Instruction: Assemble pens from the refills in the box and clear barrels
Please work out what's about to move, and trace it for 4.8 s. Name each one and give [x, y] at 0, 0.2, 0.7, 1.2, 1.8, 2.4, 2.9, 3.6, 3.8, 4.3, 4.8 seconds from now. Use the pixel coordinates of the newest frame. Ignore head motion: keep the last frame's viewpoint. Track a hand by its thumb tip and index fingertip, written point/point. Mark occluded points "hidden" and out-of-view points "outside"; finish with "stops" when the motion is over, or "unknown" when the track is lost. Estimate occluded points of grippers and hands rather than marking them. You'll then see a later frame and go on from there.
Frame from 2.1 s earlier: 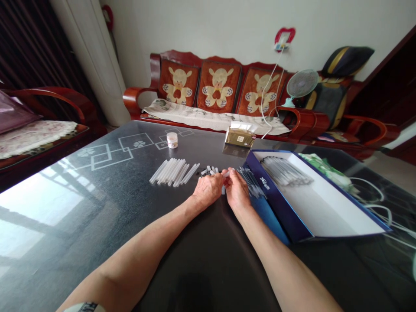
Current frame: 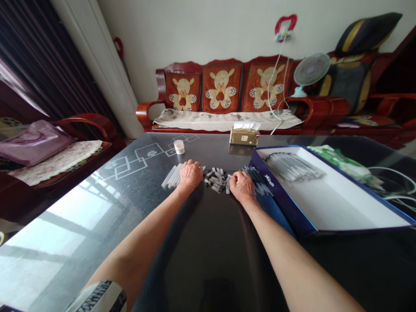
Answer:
clear pen barrel: hidden hidden hidden hidden [272, 154] [238, 168] [214, 183] [210, 179] stops
left hand: [201, 168]/[199, 168] [212, 175]/[212, 175] [213, 174]/[212, 173] [212, 174]/[212, 173] [212, 174]/[212, 173] [232, 188]/[231, 174] [228, 182]/[228, 179] [225, 180]/[224, 180] stops
right hand: [234, 178]/[232, 179] [234, 177]/[232, 179] [233, 176]/[230, 177] [276, 166]/[276, 170] [273, 154]/[276, 156] [237, 166]/[244, 158] [233, 177]/[232, 179] [229, 179]/[230, 175] [230, 178]/[229, 180] stops

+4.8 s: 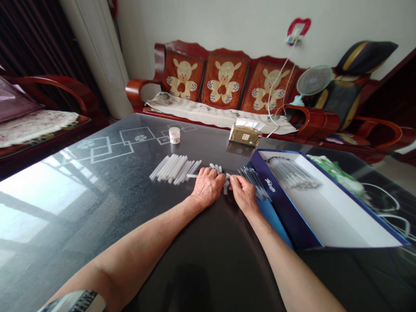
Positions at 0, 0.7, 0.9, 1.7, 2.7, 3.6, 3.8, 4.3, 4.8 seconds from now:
clear pen barrel: [208, 176] [207, 176] [208, 176] [207, 177] [200, 175] [223, 162] [224, 167] [222, 170] [217, 174]
left hand: [226, 180]/[223, 180] [225, 180]/[222, 179] [225, 179]/[222, 179] [223, 179]/[222, 178] [219, 177]/[223, 170] [214, 158]/[214, 154] [215, 170]/[218, 166] [222, 171]/[220, 178] [223, 175]/[219, 177]
right hand: [231, 178]/[229, 178] [229, 179]/[228, 177] [230, 178]/[230, 174] [229, 180]/[226, 177] [240, 179]/[236, 178] [241, 159]/[235, 164] [243, 159]/[243, 163] [232, 163]/[230, 161] [230, 163]/[230, 167]

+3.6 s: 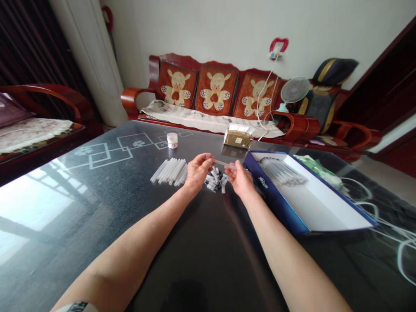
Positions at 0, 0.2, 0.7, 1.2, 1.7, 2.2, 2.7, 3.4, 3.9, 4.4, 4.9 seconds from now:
clear pen barrel: [220, 163] [221, 168] [219, 171] [215, 174] [209, 169] [206, 167] [180, 165] hidden hidden hidden hidden
left hand: [212, 159]/[212, 156] [213, 170]/[216, 167] [219, 171]/[218, 178] [220, 175]/[217, 177] [211, 167]/[210, 171] [208, 166]/[206, 166] [186, 163]/[184, 166] [207, 170]/[204, 173] [209, 169]/[207, 171] stops
right hand: [236, 160]/[230, 164] [237, 159]/[238, 163] [228, 163]/[226, 162] [226, 164]/[227, 167] [238, 168]/[239, 165] [231, 173]/[229, 172] [229, 174]/[226, 173] [231, 174]/[226, 171] [263, 153]/[260, 150] unknown

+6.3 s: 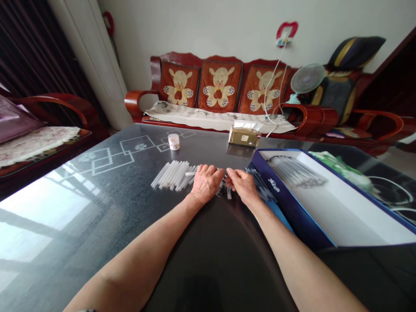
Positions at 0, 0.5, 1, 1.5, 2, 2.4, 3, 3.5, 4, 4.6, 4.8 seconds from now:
right hand: [227, 169]/[226, 176] [226, 174]/[226, 170] [225, 175]/[225, 172] [226, 174]/[225, 173] [226, 173]/[225, 173] [227, 171]/[225, 176] [227, 172]/[226, 175] [229, 172]/[228, 172] [228, 178]/[225, 175] [247, 167]/[243, 166] [235, 172]/[233, 162]

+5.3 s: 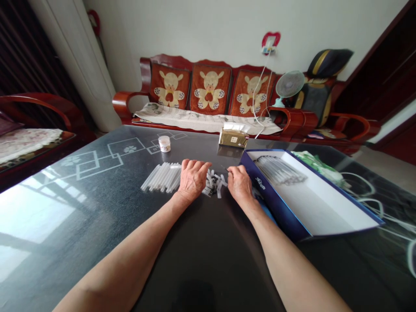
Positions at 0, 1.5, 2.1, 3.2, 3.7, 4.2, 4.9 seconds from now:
clear pen barrel: [191, 167] [213, 175] [212, 173] [214, 175] [212, 173] [213, 175] [200, 166]
left hand: [206, 170]/[211, 165] [214, 177]/[214, 186] [213, 175]/[211, 177] [219, 172]/[221, 181] [216, 173]/[213, 176] [216, 174]/[215, 180] [203, 164]/[205, 168]
right hand: [231, 173]/[226, 171] [221, 167]/[224, 164] [221, 164]/[222, 167] [223, 162]/[222, 163] [223, 160]/[221, 166] [223, 163]/[223, 165] [220, 174]/[220, 171]

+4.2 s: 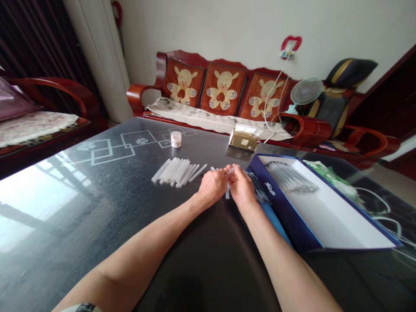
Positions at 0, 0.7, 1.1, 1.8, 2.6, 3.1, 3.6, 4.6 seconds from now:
clear pen barrel: [224, 175] [212, 164] [212, 164] [152, 169] hidden hidden hidden hidden
left hand: [227, 174]/[226, 180] [215, 163]/[216, 167] [213, 163]/[213, 164] [162, 161]/[160, 161] [219, 165]/[218, 167] [222, 168]/[221, 171] [220, 168]/[220, 171] [229, 162]/[229, 164]
right hand: [236, 164]/[235, 166] [230, 175]/[230, 172] [231, 174]/[229, 172] [230, 174]/[229, 175] [242, 166]/[236, 161] [268, 177]/[271, 179] unknown

